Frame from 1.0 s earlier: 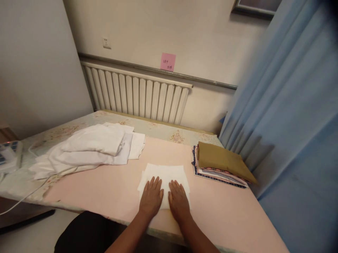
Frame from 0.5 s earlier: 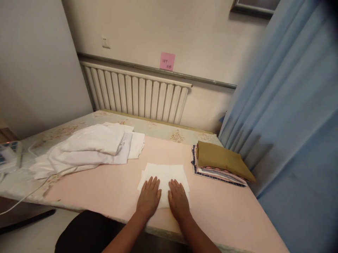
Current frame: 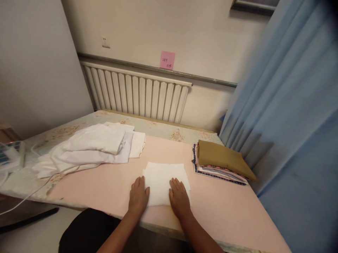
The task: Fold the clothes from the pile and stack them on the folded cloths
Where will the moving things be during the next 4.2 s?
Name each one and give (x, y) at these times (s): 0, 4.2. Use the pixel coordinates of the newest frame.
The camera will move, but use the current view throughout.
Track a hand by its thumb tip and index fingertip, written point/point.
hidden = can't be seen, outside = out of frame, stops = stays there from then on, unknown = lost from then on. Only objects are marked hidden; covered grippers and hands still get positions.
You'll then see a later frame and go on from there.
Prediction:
folded white cloth: (164, 183) (226, 154)
left hand: (145, 187)/(143, 178) (176, 173)/(175, 172)
right hand: (172, 190)/(169, 181) (219, 151)/(218, 148)

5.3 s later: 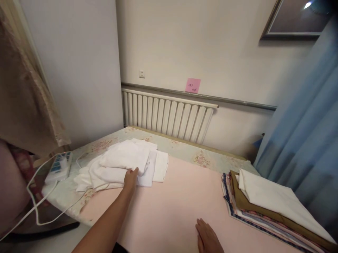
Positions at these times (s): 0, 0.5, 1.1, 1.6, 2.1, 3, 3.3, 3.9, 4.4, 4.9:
white garment with ties: hidden (126, 155) (147, 163) (174, 188) (180, 199) (196, 218) (192, 217) (181, 214) (181, 215) (197, 151)
right hand: (201, 236)/(195, 226) (203, 235)/(195, 225) (201, 235)/(194, 225) (203, 234)/(195, 219) (214, 226)/(205, 224) (236, 232)/(234, 221) (212, 200)/(211, 193) (178, 179)/(187, 174) (185, 179)/(184, 178) (213, 121)/(214, 120)

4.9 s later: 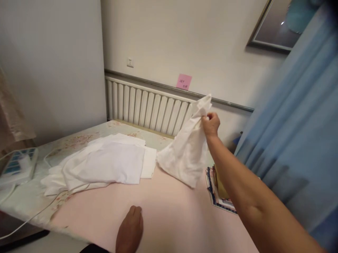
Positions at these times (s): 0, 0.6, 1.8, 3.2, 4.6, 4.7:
white garment with ties: (187, 148) (180, 198) (181, 206) (184, 209) stops
left hand: (139, 214)/(142, 217) (140, 213)/(142, 217) (166, 224)/(164, 226) (170, 243)/(171, 235) (171, 235)/(166, 214) (165, 231)/(161, 211)
right hand: (204, 118)/(205, 117) (188, 233)/(183, 217) (200, 232)/(196, 222) (209, 242)/(208, 251) (205, 243)/outside (207, 244)/outside

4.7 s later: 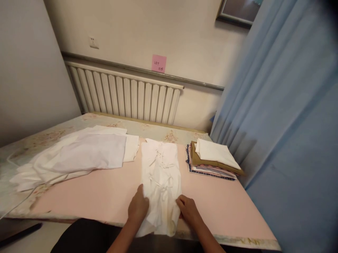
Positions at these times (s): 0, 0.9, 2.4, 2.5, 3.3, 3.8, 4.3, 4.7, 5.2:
left hand: (144, 198)/(141, 185) (126, 207)/(127, 202) (145, 214)/(150, 213) (144, 211)/(149, 211) (157, 234)/(161, 223) (158, 244)/(161, 226) (154, 234)/(160, 227) (153, 231)/(160, 223) (149, 225)/(156, 216)
right hand: (178, 199)/(179, 207) (188, 213)/(185, 197) (168, 224)/(162, 221) (165, 227)/(159, 223) (158, 246)/(154, 233) (161, 244)/(155, 240) (172, 218)/(164, 212) (170, 216)/(163, 214) (169, 215)/(165, 218)

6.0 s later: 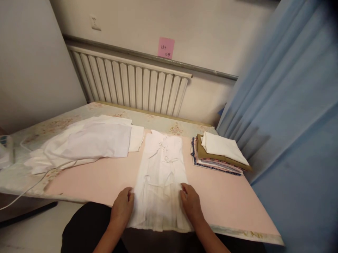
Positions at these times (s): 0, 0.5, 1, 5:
left hand: (131, 193)/(133, 191) (135, 191)/(135, 196) (132, 196)/(132, 194) (142, 160)/(144, 159)
right hand: (183, 192)/(180, 185) (191, 191)/(189, 187) (191, 197)/(189, 190) unknown

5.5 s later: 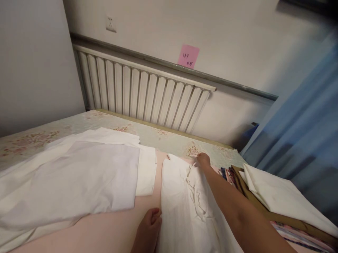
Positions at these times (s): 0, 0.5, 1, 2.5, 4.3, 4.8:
right hand: (195, 155)/(197, 155) (187, 157)/(189, 155) (187, 164)/(188, 167) (192, 170)/(195, 173) (189, 169)/(191, 169) (190, 166)/(191, 164)

